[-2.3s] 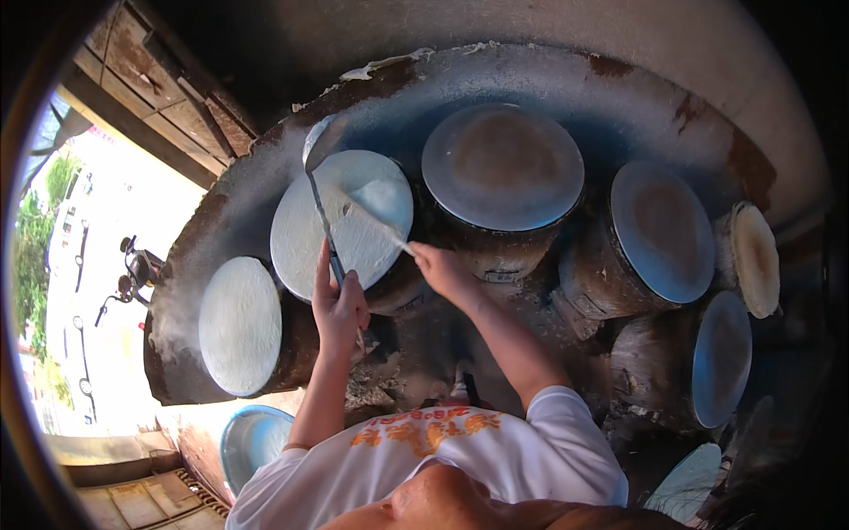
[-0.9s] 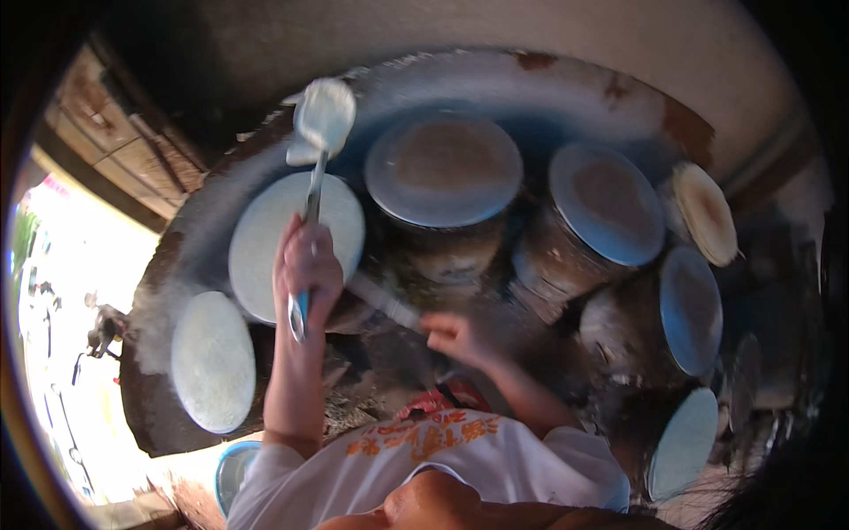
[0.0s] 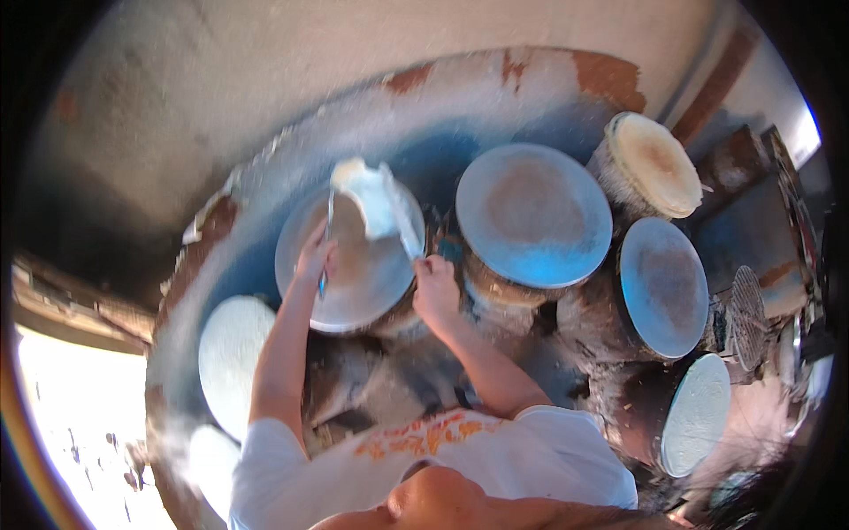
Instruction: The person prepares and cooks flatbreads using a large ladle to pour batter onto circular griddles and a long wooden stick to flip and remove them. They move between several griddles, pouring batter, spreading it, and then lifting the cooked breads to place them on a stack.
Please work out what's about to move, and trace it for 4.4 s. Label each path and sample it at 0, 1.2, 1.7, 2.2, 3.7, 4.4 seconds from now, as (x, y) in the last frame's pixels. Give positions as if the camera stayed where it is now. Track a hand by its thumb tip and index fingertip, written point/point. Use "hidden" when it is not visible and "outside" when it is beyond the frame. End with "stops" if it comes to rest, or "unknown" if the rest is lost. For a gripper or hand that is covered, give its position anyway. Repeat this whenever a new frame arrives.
metal ladle with blue handle: (330, 216) (262, 263) (265, 280) (256, 299) (257, 344) (225, 386)
long flat wooden spreading stick: (402, 219) (355, 219) (340, 220) (335, 259) (333, 328) (392, 324)
left hand: (339, 243)/(333, 217) (276, 289)/(266, 267) (306, 309)/(277, 296) (300, 324)/(268, 317) (324, 404)/(284, 377) (288, 441)/(254, 409)
right hand: (418, 284)/(416, 260) (405, 244)/(390, 237) (395, 218)/(382, 218) (395, 236)/(378, 243) (374, 349)/(365, 337) (407, 346)/(405, 335)

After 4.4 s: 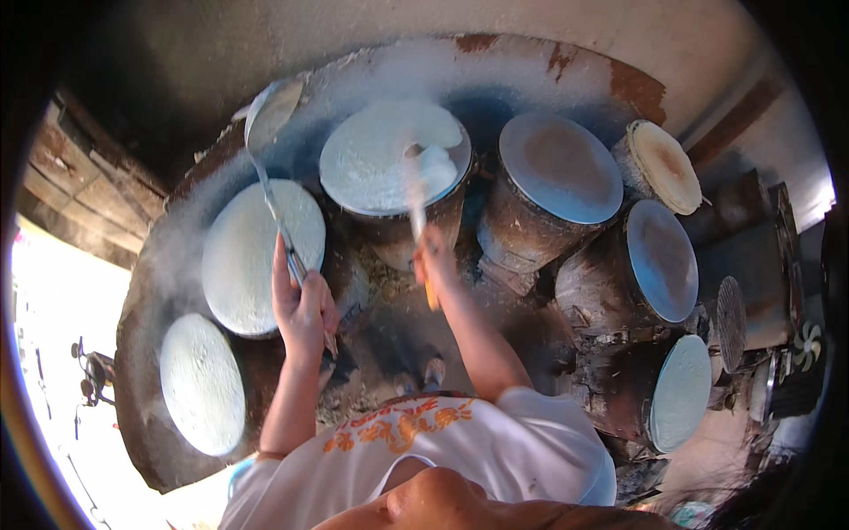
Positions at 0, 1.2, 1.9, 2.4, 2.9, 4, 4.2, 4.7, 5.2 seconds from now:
metal ladle with blue handle: (268, 196) (474, 118) (378, 123) (401, 176) (266, 320) (316, 490) (319, 485) hidden hidden
long flat wooden spreading stick: (418, 219) hidden (452, 135) (420, 188) (452, 195) (560, 409) (557, 404) (656, 364) (667, 374)
left hand: (313, 273)/(284, 234) (468, 150)/(456, 127) (371, 136)/(372, 144) (411, 179)/(410, 191) (278, 377)/(290, 400) (319, 490)/(319, 501) (321, 492)/(325, 497) (312, 441)/(306, 441) (619, 375)/(627, 364)
right hand: (428, 240)/(426, 233) (450, 146)/(454, 149) (490, 177)/(483, 165) (454, 232)/(449, 221) (474, 237)/(474, 224) (573, 408)/(572, 408) (573, 406)/(573, 406) (646, 425)/(656, 414) (665, 430)/(669, 426)

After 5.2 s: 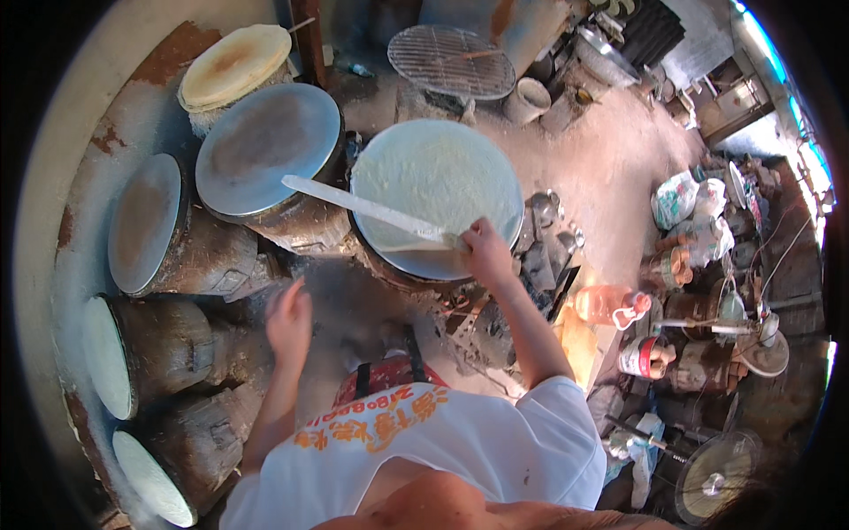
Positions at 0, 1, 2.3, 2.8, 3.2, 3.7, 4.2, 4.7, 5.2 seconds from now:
metal ladle with blue handle: hidden hidden outside outside hidden outside (69, 333) (127, 197) (121, 189)
long flat wooden spreading stick: (378, 212) (359, 149) outside outside outside outside (168, 331) (175, 200) (149, 183)
left hand: (302, 304)/(296, 286) (300, 396)/(290, 386) outside outside unknown
right hand: (464, 246)/(462, 238) (390, 254)/(386, 253) outside outside outside outside (243, 357)/(225, 338) (189, 237)/(187, 218) (166, 229)/(160, 211)

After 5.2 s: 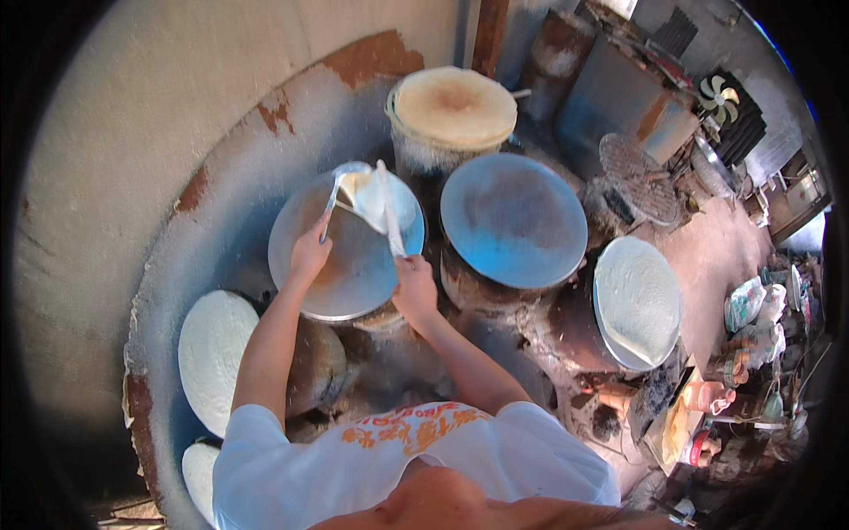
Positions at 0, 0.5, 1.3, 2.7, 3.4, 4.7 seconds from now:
metal ladle with blue handle: (330, 205) (284, 214) (263, 269) (363, 326) (331, 324) (257, 398)
long flat wooden spreading stick: (393, 223) (381, 210) (324, 231) (341, 262) (376, 221) (377, 331)
left hand: (327, 241)/(327, 211) (288, 251)/(287, 222) (271, 303)/(266, 276) (402, 369)/(375, 348) (373, 363)/(339, 343) (301, 444)/(269, 405)
right hand: (407, 282)/(403, 260) (402, 261)/(396, 245) (371, 248)/(356, 242) (394, 231)/(379, 233) (438, 229)/(423, 229) (379, 359)/(378, 345)

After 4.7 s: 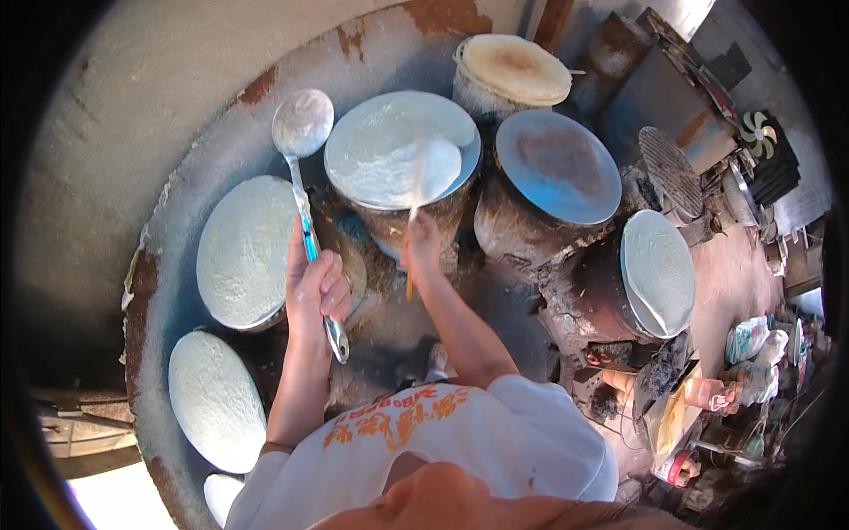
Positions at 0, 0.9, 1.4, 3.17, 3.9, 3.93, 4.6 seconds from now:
metal ladle with blue handle: (301, 201) (419, 133) (415, 134) (592, 146) (533, 129) (537, 132) (531, 137)
long flat wooden spreading stick: (415, 212) (434, 161) (470, 173) (611, 186) (604, 176) (602, 184) (567, 161)
left hand: (329, 260)/(307, 218) (433, 162)/(418, 140) (410, 143)/(402, 154) (595, 158)/(589, 146) (530, 151)/(531, 132) (531, 154)/(532, 134) (539, 173)/(528, 150)
right hand: (410, 238)/(411, 227) (482, 194)/(478, 180) (500, 204)/(494, 195) (599, 225)/(604, 214) (598, 226)/(598, 213) (597, 228)/(596, 215) (585, 199)/(580, 188)

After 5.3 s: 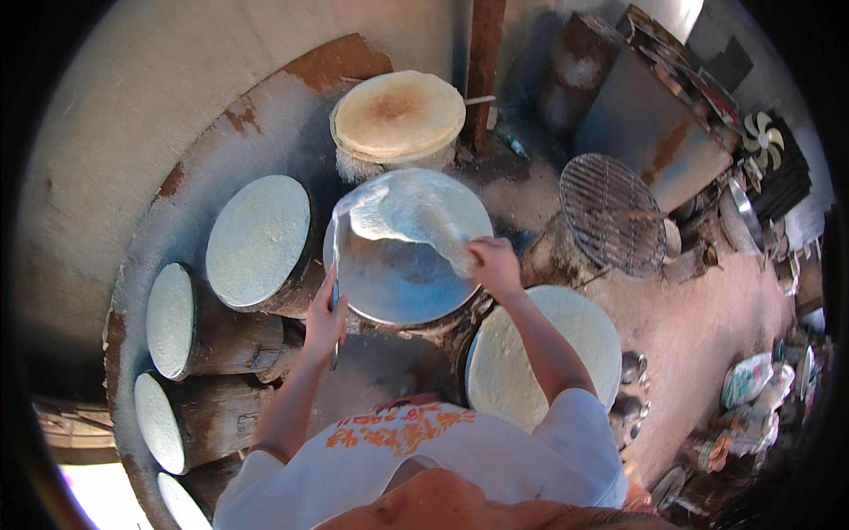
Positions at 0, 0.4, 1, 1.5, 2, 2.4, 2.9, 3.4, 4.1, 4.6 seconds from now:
metal ladle with blue handle: (336, 258) (343, 299) (313, 322) (343, 314) (232, 270) (226, 274) (264, 271) (349, 266) (400, 244) (371, 246)
long flat wooden spreading stick: (440, 232) (416, 246) (400, 266) (436, 262) (321, 281) (377, 321) (424, 333) (451, 310) (481, 302) (435, 309)
left hand: (345, 297)/(336, 267) (344, 348)/(337, 319) (322, 370)/(312, 340) (344, 364)/(337, 332) (244, 334)/(238, 289) (231, 330)/(230, 288) (257, 330)/(264, 288) (332, 314)/(344, 272) (366, 265)/(394, 251) (374, 243)/(358, 251)
right hand: (466, 267)/(457, 253) (458, 264)/(448, 255) (471, 275)/(456, 264) (485, 308)/(474, 292) (321, 304)/(327, 295) (364, 340)/(374, 330) (414, 369)/(424, 356) (444, 365)/(453, 351) (460, 366)/(471, 348) (447, 362)/(453, 349)

